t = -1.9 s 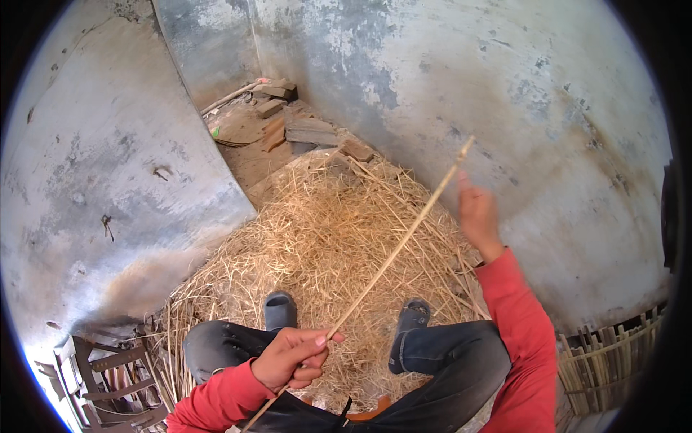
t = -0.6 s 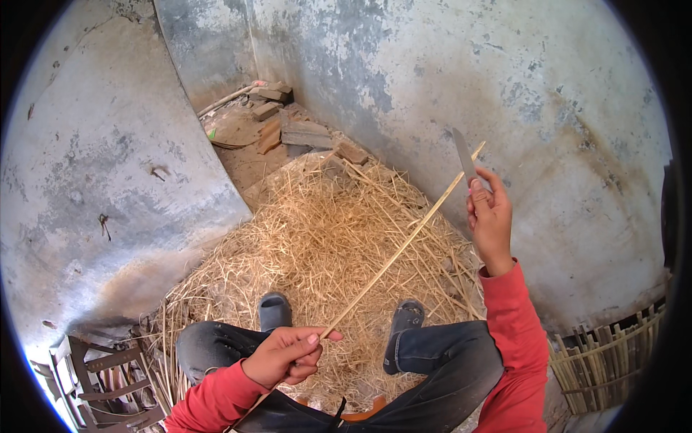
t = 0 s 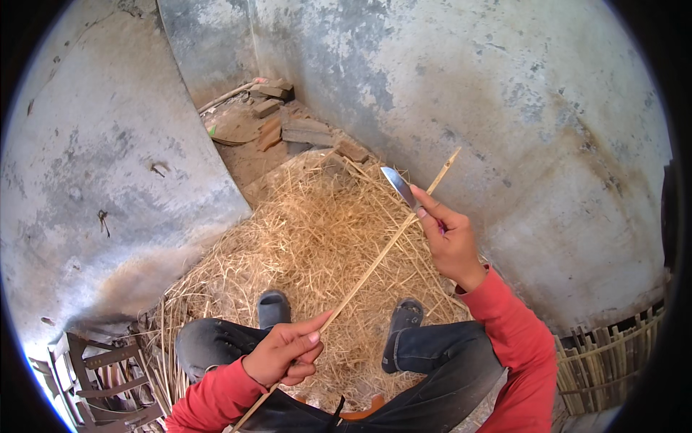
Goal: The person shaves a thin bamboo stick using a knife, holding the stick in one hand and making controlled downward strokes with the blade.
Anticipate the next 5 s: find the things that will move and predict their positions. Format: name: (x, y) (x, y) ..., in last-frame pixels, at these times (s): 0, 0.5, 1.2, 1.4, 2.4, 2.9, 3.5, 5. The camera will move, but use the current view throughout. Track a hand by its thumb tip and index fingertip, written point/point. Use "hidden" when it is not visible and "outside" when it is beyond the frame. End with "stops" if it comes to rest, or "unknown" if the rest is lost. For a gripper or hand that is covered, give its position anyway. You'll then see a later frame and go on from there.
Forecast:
thin bamboo stick: (359, 285) (343, 279) (373, 273) (379, 271) (345, 269) (343, 255) (365, 261) (385, 258)
knife with pink handle: (411, 199) (338, 251) (429, 199) (452, 175) (341, 260) (376, 227) (392, 209) (490, 101)
left hand: (316, 336)/(333, 313) (324, 309)/(342, 286) (333, 332)/(349, 302) (325, 340)/(339, 310) (318, 316)/(329, 290) (320, 319)/(321, 285) (316, 328)/(333, 302) (317, 348)/(330, 322)
right hand: (424, 213)/(417, 189) (359, 266)/(342, 239) (417, 207)/(427, 168) (453, 190)/(458, 160) (354, 272)/(341, 249) (370, 255)/(373, 209) (379, 236)/(393, 188) (492, 115)/(491, 98)

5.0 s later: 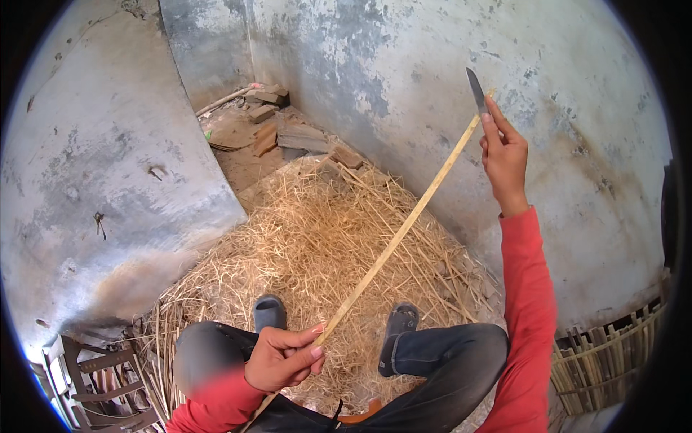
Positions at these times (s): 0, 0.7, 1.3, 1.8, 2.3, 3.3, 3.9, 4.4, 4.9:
thin bamboo stick: (381, 261) (335, 256) (357, 267) (351, 265) (355, 266) (356, 270) (332, 259) (363, 273) (348, 270)
knife with pink handle: (482, 108) (303, 295) (374, 215) (339, 256) (426, 150) (448, 132) (305, 286) (461, 138) (443, 162)
left hand: (315, 350)/(328, 324) (307, 323)/(319, 294) (299, 313)/(302, 290) (326, 321)/(335, 292) (314, 339)/(322, 310) (309, 343)/(315, 316) (303, 329)/(307, 301) (307, 347)/(321, 320) (302, 341)/(314, 316)
right hand: (484, 121)/(483, 105) (330, 301)/(310, 277) (365, 243)/(372, 196) (344, 274)/(338, 238) (433, 170)/(432, 147) (445, 153)/(444, 132) (331, 291)/(311, 269) (464, 154)/(465, 130) (452, 177)/(447, 155)

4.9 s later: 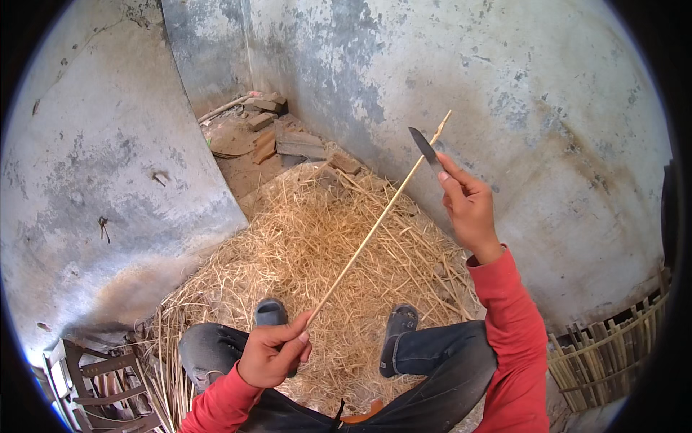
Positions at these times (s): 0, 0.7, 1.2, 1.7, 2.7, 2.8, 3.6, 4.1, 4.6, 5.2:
thin bamboo stick: (347, 268) (353, 271) (344, 269) (347, 266) (340, 265) (355, 268) (339, 262) (336, 254) (323, 257) (355, 255)
knife with pink handle: (435, 163) (420, 161) (362, 214) (419, 145) (403, 151) (445, 133) (396, 159) (356, 190) (329, 214) (406, 181)
left hand: (304, 337)/(315, 313) (311, 338)/(322, 314) (307, 335)/(318, 310) (307, 338)/(317, 313) (304, 335)/(315, 311) (308, 338)/(320, 313) (302, 329)/(311, 305) (298, 324)/(308, 298) (295, 316)/(306, 286) (316, 333)/(324, 299)
right hand: (443, 177)/(438, 157) (433, 168)/(431, 147) (388, 212)/(376, 189) (430, 157)/(427, 136) (424, 165)/(419, 145) (443, 152)/(439, 133) (405, 184)/(397, 163) (369, 216)/(360, 190) (341, 248)/(330, 222) (390, 191)/(397, 156)

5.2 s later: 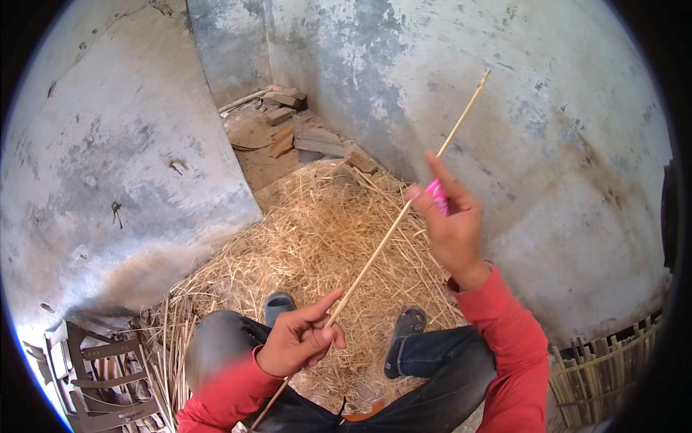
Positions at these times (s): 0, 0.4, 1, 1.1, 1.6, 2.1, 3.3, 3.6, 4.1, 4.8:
thin bamboo stick: (375, 254) (384, 265) (368, 251) (374, 254) (355, 247) (352, 247) (348, 247) (370, 248) (365, 245) (358, 248)
knife with pink handle: (430, 184) (466, 157) (395, 182) (437, 160) (354, 245) (382, 218) (364, 234) (391, 214) (350, 261) (342, 251)
left hand: (332, 330)/(342, 297) (332, 336)/(342, 311) (324, 324)/(333, 304) (325, 326)/(336, 306) (322, 319)/(329, 299) (320, 319)/(325, 296) (317, 315)/(324, 293) (325, 324)/(337, 303) (335, 321)/(339, 293) (329, 319)/(333, 293)
right hand: (414, 193)/(423, 158) (465, 172)/(465, 151) (409, 211)/(404, 186) (435, 183)/(435, 159) (368, 258)/(357, 234) (380, 241)/(378, 205) (369, 258)/(367, 218) (376, 246)/(385, 196) (355, 282)/(350, 237) (365, 265)/(347, 239)

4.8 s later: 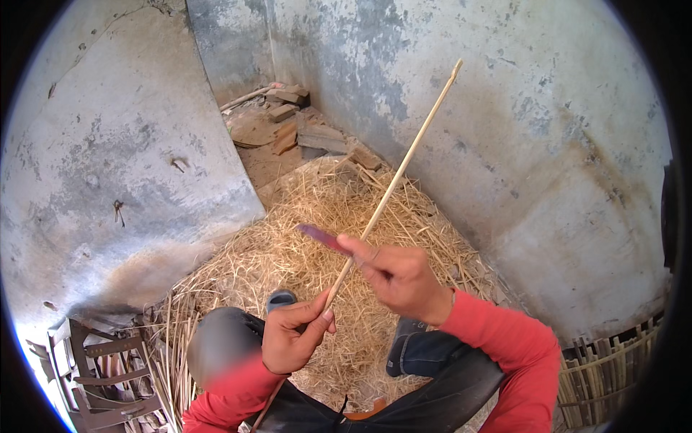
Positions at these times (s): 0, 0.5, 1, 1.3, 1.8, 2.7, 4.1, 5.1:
thin bamboo stick: (359, 246) (371, 245) (353, 240) (355, 240) (361, 242) (352, 247) (399, 259) (357, 266)
knife with pink handle: (343, 249) (435, 149) (382, 205) (377, 218) (387, 191) (337, 240) (468, 172) (323, 292)
left hand: (329, 318)/(334, 291) (331, 322)/(335, 296) (323, 318)/(326, 291) (324, 317)/(326, 292) (320, 313)/(328, 289) (321, 310)/(327, 288) (335, 337)/(346, 318) (323, 316)/(332, 291)
right hand: (365, 263)/(348, 237) (434, 172)/(433, 139) (395, 225)/(384, 192) (394, 234)/(382, 203) (393, 230)/(388, 196) (358, 265)/(345, 228) (450, 189)/(469, 152) (352, 300)/(327, 283)

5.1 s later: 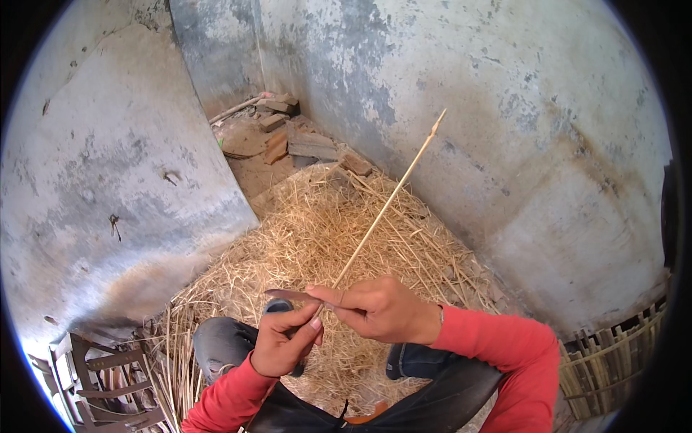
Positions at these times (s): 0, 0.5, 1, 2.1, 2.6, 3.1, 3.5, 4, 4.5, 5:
thin bamboo stick: (345, 271) (357, 271) (352, 281) (326, 276) (327, 273) (333, 281) (323, 279) (339, 283) stops
knife with pink handle: (311, 298) (437, 172) (399, 206) (397, 188) (332, 291) (400, 194) (377, 212) (328, 308) (341, 280) (355, 247)
left hand: (313, 321)/(321, 297) (313, 333)/(330, 323) (326, 325)/(339, 300) (303, 321)/(321, 295) (302, 316)/(326, 299) (305, 323)/(330, 306) (300, 321)/(324, 303) (316, 326)/(333, 304) (313, 329)/(333, 309) (321, 320)/(341, 299)
right hand: (340, 304)/(314, 288) (406, 199)/(437, 153) (392, 224)/(403, 188) (381, 198)/(406, 216) (333, 303)/(364, 297) (394, 209)/(415, 228) (379, 223)/(402, 236) (341, 311)/(370, 301) (460, 174)/(463, 207) (354, 263)/(380, 261)

